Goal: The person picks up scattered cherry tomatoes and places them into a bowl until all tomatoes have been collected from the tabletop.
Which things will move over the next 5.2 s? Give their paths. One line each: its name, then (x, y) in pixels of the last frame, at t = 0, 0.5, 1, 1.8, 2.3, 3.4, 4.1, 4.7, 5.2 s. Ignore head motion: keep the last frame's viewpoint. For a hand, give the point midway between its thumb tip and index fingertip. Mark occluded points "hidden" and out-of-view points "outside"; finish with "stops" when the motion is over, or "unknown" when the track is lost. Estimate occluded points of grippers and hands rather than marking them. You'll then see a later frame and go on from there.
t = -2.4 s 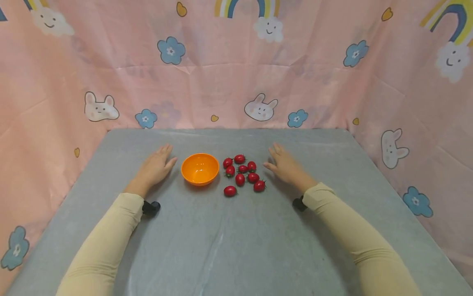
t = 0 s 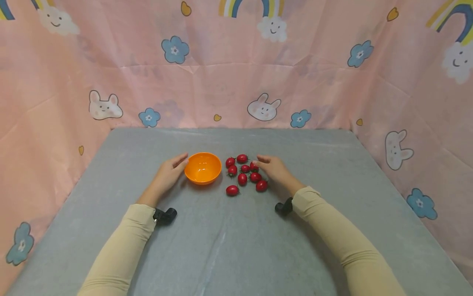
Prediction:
red cherry tomato: (253, 166) (253, 166) (253, 166) (254, 166) (254, 165) (254, 162) (247, 156) (239, 154) (231, 152)
right hand: (261, 158) (261, 160) (260, 162) (260, 164) (260, 163) (260, 160) (253, 154) (245, 152) (237, 151)

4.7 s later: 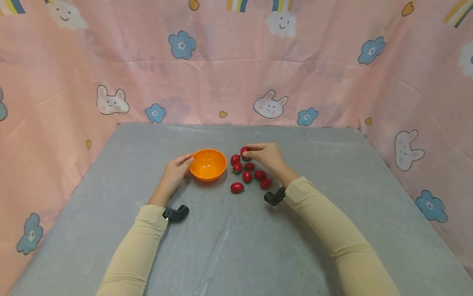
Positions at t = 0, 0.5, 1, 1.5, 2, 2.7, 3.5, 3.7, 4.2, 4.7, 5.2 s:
red cherry tomato: (245, 151) (236, 150) (231, 150) (223, 151) (215, 152) (207, 160) (204, 165) (203, 167) (202, 169) stops
right hand: (251, 149) (242, 148) (236, 148) (229, 149) (221, 149) (212, 158) (209, 166) (208, 167) stops

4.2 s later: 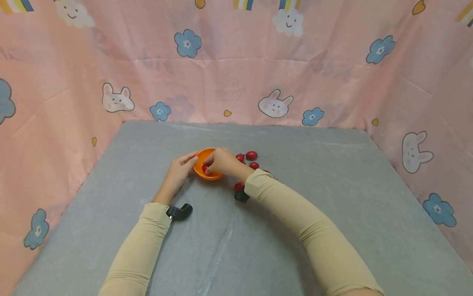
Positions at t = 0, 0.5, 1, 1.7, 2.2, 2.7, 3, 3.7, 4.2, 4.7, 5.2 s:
right hand: (211, 168) (211, 168) (211, 169) (217, 159) (231, 147) (246, 141) (251, 142) (258, 144) (258, 148) (257, 151) (257, 152)

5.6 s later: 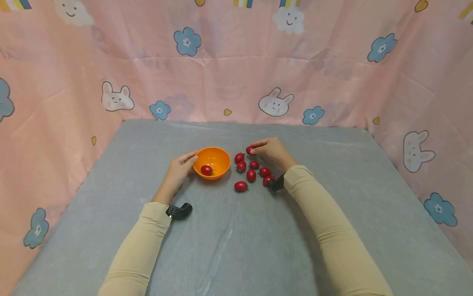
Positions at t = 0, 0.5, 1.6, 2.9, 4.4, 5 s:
red cherry tomato: (251, 150) (247, 148) (232, 146) (216, 149) (209, 161) (210, 163)
right hand: (257, 148) (253, 145) (238, 144) (222, 147) (216, 160) (215, 162)

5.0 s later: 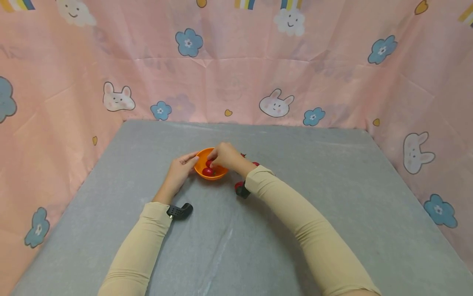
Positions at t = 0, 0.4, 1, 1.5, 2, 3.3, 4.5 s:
small red cherry tomato: (255, 166) (255, 166) (255, 166) (255, 166) (255, 166) (254, 165) (245, 154)
right hand: (216, 162) (216, 161) (232, 147) (249, 149) (258, 151) (260, 162) (251, 152)

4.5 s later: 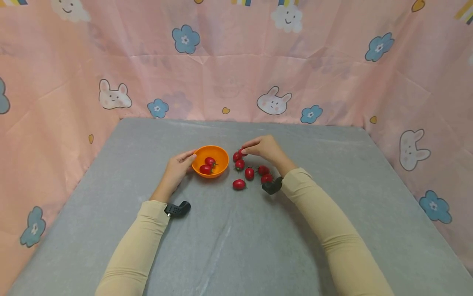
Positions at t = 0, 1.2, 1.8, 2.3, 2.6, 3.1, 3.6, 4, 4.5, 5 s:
small red cherry tomato: (243, 152) (218, 155) (210, 159) (206, 161) stops
right hand: (248, 149) (223, 153) (215, 158) (212, 159) (210, 159) (211, 158) (218, 152) (237, 149) (257, 153) (266, 158)

